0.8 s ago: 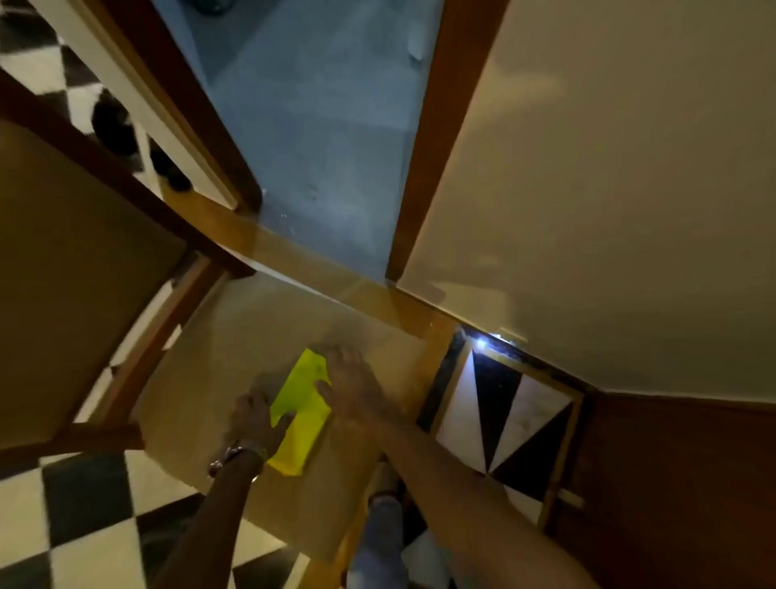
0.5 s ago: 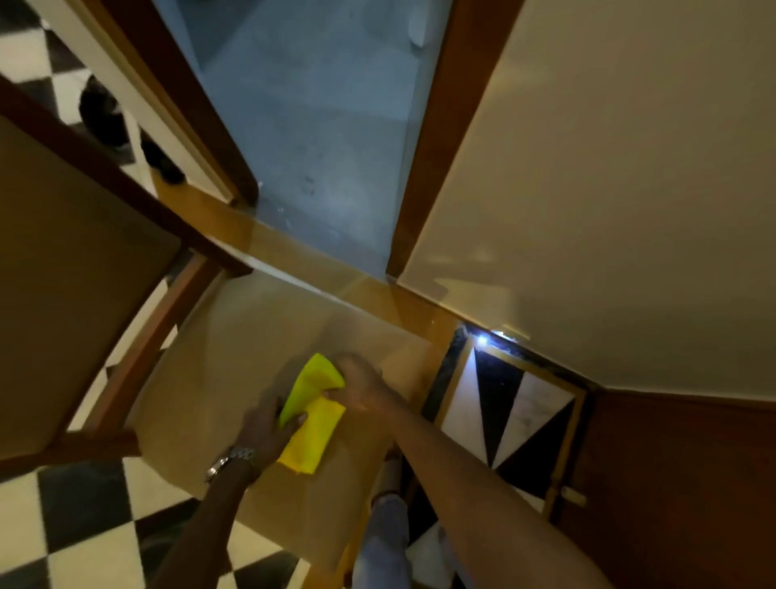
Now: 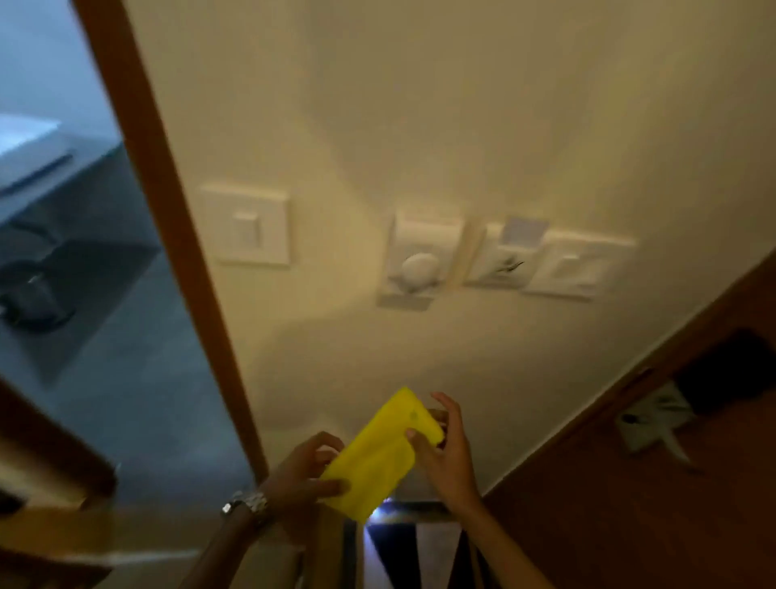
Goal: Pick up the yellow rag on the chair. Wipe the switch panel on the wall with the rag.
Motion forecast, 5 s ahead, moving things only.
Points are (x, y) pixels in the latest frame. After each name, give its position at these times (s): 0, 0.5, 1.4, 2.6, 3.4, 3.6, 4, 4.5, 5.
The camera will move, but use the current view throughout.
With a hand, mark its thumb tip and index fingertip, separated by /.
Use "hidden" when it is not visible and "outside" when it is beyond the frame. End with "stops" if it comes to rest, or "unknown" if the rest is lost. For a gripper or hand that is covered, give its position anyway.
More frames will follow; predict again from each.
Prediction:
yellow rag: (381, 454) (519, 331) (507, 297) (490, 298) (488, 307) (502, 289) (515, 295) (513, 299) (500, 306)
left hand: (338, 499)/(332, 464) (502, 320)/(464, 313) outside outside outside outside outside outside outside
right hand: (410, 431)/(430, 401) (536, 287)/(554, 267) (474, 289)/(505, 264) (462, 299)/(492, 265) (467, 309)/(499, 279) (481, 282)/(517, 253) (491, 289)/(523, 258) (489, 294)/(519, 268) (469, 308)/(500, 282)

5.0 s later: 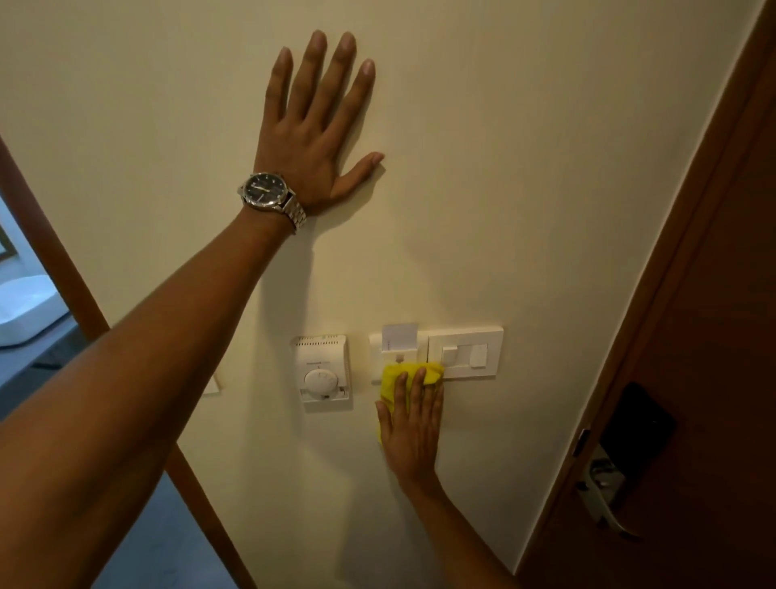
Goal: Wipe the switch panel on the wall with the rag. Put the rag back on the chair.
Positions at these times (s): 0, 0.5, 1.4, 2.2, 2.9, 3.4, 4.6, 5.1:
yellow rag: (410, 396) (398, 408) (408, 402) (412, 400) (411, 405) (395, 383) (364, 492) outside
left hand: (377, 142)/(355, 53) (376, 142)/(353, 54) (378, 140)/(355, 52) (382, 145)/(358, 51) (379, 149)/(359, 56) (381, 149)/(361, 57) (338, 550)/(338, 518) unknown
right hand: (381, 402)/(408, 373) (365, 404)/(397, 375) (381, 396)/(405, 370) (401, 378)/(430, 364) (407, 381)/(434, 362) (383, 361)/(403, 338) (378, 449)/(396, 426) (257, 554)/(254, 575)

